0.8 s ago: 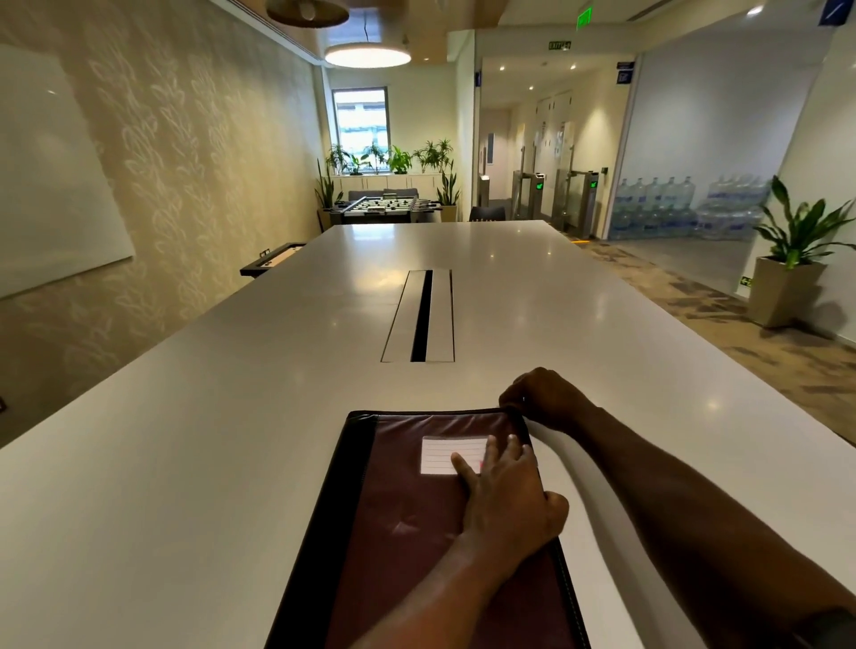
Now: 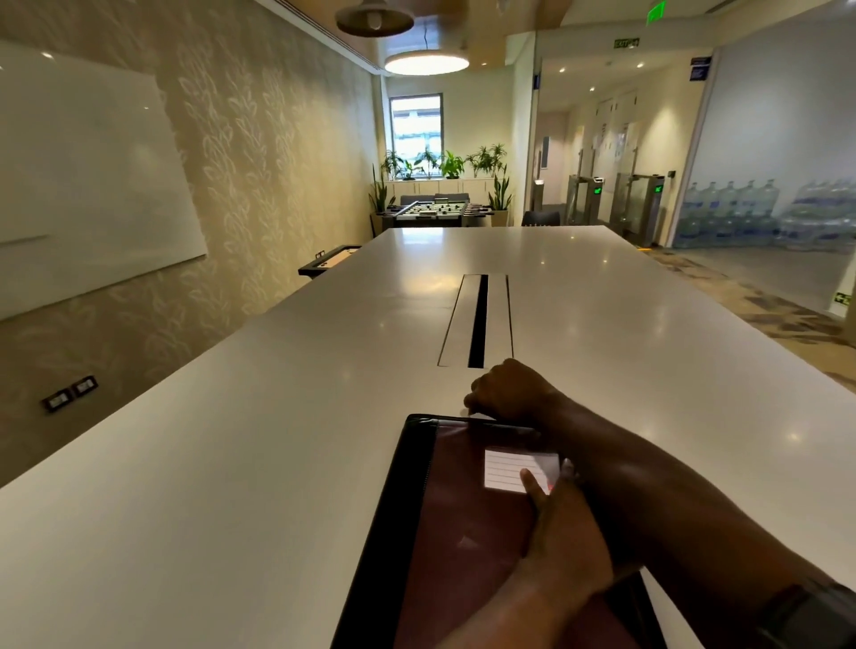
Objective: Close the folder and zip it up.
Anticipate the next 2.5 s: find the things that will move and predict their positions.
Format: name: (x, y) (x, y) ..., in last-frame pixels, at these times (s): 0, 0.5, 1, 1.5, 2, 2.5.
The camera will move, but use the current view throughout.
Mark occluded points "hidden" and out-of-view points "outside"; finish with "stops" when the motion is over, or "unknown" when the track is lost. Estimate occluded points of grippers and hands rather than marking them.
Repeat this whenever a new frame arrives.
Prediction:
maroon zip folder with black trim: hidden hidden hidden (497, 626) outside outside

